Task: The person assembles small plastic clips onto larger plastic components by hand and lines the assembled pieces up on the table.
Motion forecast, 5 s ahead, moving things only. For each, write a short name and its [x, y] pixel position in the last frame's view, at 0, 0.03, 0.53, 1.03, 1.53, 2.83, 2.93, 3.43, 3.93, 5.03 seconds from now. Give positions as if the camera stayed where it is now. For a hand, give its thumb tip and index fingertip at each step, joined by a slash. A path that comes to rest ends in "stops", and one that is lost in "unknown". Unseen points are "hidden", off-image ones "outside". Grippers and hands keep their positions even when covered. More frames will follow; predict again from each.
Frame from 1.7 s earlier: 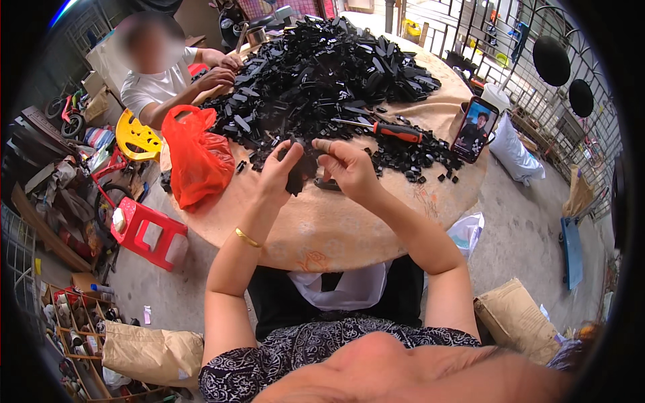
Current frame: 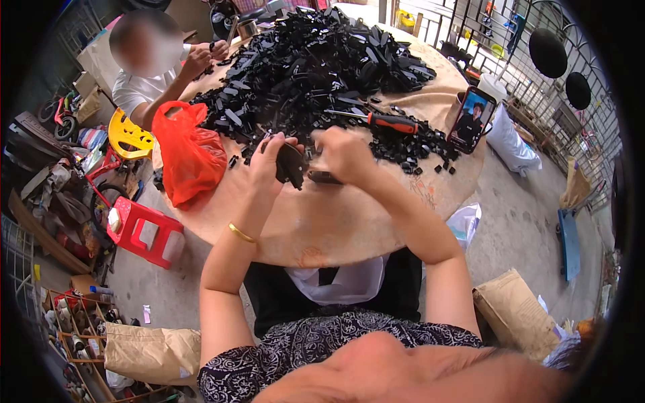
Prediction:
orange and black screwdriver: [379, 120] [379, 120] [379, 120] [379, 120] [379, 120] [379, 120] [379, 120] [379, 120] [377, 113] [426, 117]
long black plastic piece: [324, 176] [324, 176] [329, 178] [304, 151] [281, 147] hidden hidden hidden hidden hidden
left hand: [280, 134]/[282, 136] [280, 134]/[281, 136] [318, 182]/[312, 169] [300, 158]/[299, 144] [286, 145]/[289, 136] [297, 143]/[296, 131] [297, 145]/[295, 133] [275, 132]/[276, 127] [362, 283]/[368, 271] [278, 106]/[254, 116]
right hand: [320, 159]/[310, 144] [326, 148]/[317, 135] [336, 133]/[337, 126] [323, 137]/[319, 127] [320, 142]/[317, 130] [314, 173]/[321, 171] [313, 177]/[321, 174] [333, 146]/[322, 122] [388, 119]/[386, 105] [351, 87]/[367, 87]

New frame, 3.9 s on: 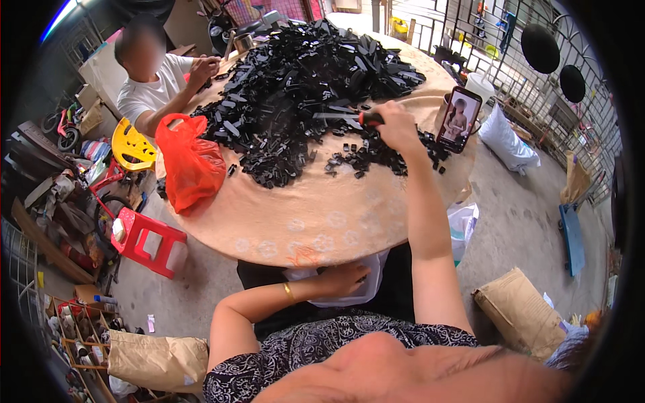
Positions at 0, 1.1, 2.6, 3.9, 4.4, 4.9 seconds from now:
orange and black screwdriver: [369, 118] [414, 126] stops
left hand: [361, 286]/[367, 274] [276, 116]/[253, 126] [291, 75]/[270, 89] [318, 157]/[294, 121] [304, 115]/[291, 106] [272, 75]/[277, 77]
right hand: [381, 124]/[379, 110] [345, 95]/[362, 94] [340, 59]/[319, 62] [388, 75]/[401, 87] [351, 73]/[345, 85] [306, 62]/[304, 72]

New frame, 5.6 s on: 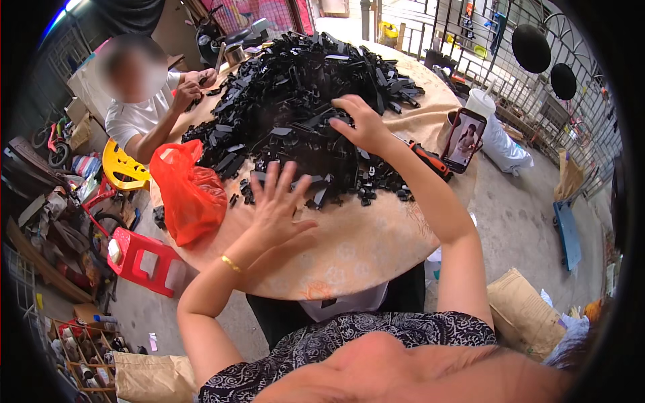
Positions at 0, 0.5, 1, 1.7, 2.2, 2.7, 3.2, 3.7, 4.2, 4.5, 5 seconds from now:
long black plastic piece: hidden hidden hidden [328, 213] [344, 209] [337, 215] [346, 215] [340, 214] [347, 213] [343, 238] [341, 242]
left hand: [312, 220]/[301, 174] [312, 184]/[282, 140] [323, 188]/[322, 169] [330, 189]/[336, 185] [332, 191]/[340, 188] [340, 210]/[339, 193] [333, 195]/[342, 184] [329, 194]/[338, 184] [325, 181]/[329, 172] [295, 168]/[297, 150] [304, 170]/[302, 155]
right hand: [331, 129]/[337, 103] [371, 195]/[383, 159] [370, 172]/[370, 166] [369, 170]/[372, 163] [357, 177]/[353, 170] [347, 194]/[346, 191] [352, 191]/[357, 188] [345, 204]/[342, 191] [348, 209]/[346, 183] [341, 232]/[339, 213] [384, 185]/[388, 181]

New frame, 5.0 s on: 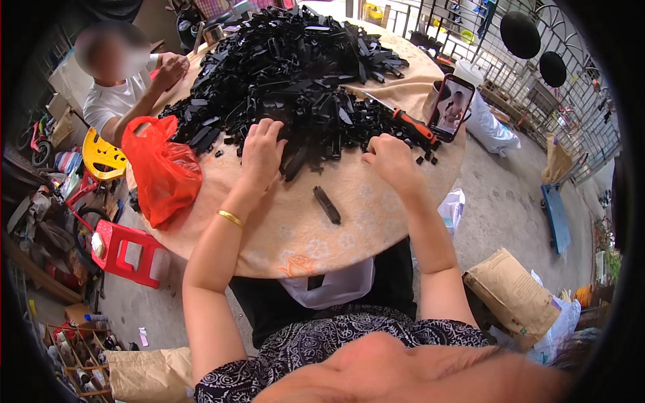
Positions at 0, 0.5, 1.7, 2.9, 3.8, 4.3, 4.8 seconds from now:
long black plastic piece: hidden hidden [332, 162] [333, 206] stops
long black plastic piece: hidden hidden hidden [322, 168] [319, 168] [320, 163] [344, 182]
left hand: [283, 141]/[281, 124] [278, 130]/[273, 122] [307, 147]/[311, 144] [314, 163]/[323, 152] [316, 169]/[322, 153] [314, 159]/[320, 143] [303, 214]/[315, 196]
right hand: [368, 155]/[372, 151] [337, 156]/[333, 142] [335, 169]/[331, 147] [341, 152]/[339, 142] [326, 174]/[322, 158] [325, 177]/[319, 153] [345, 186]/[338, 168]

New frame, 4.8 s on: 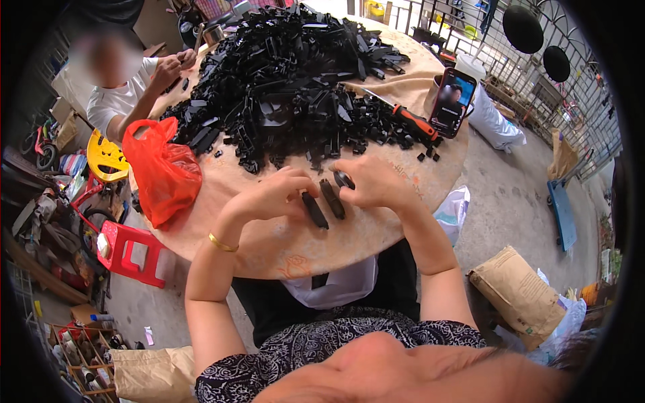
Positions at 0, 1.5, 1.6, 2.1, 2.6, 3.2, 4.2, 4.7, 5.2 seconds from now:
long black plastic piece: [344, 180] [336, 206] stops
long black plastic piece: hidden hidden hidden hidden [295, 133] [327, 165] [352, 178] [349, 203] [349, 203]
long black plastic piece: hidden hidden hidden hidden hidden hidden hidden [314, 114] [301, 151]
left hand: [302, 213]/[315, 195] [317, 183]/[324, 177] [316, 184]/[323, 178] [273, 126]/[270, 116] [290, 134]/[294, 123] [327, 164]/[333, 141] [313, 132]/[313, 116] [313, 116]/[313, 104] [291, 135]/[309, 135]
right hand: [344, 185]/[337, 166] [368, 141]/[364, 132] [362, 147]/[362, 142] [351, 149]/[356, 143] [344, 142]/[340, 133] [338, 155]/[337, 148] [353, 171]/[344, 143] [344, 189]/[332, 158] [356, 152]/[358, 144]

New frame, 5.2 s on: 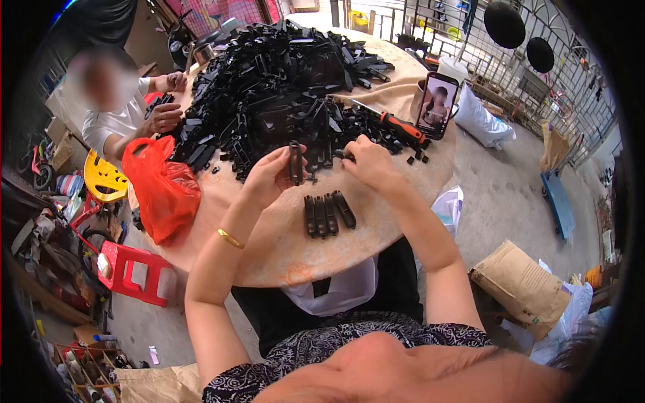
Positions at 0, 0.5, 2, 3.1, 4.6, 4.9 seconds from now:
long black plastic piece: [295, 163] [298, 172] [321, 181] [355, 210] stops
long black plastic piece: hidden hidden hidden [242, 145] [284, 165] [288, 163]
left hand: [285, 148]/[301, 147] [293, 153]/[304, 150] [312, 168]/[322, 156] [254, 146]/[234, 141] [279, 147]/[291, 144] [279, 144]/[300, 147]
right hand: [348, 161]/[349, 153] [356, 162]/[350, 147] [328, 166]/[324, 158] [354, 207]/[348, 185] [303, 167]/[301, 162] [305, 161]/[303, 156]

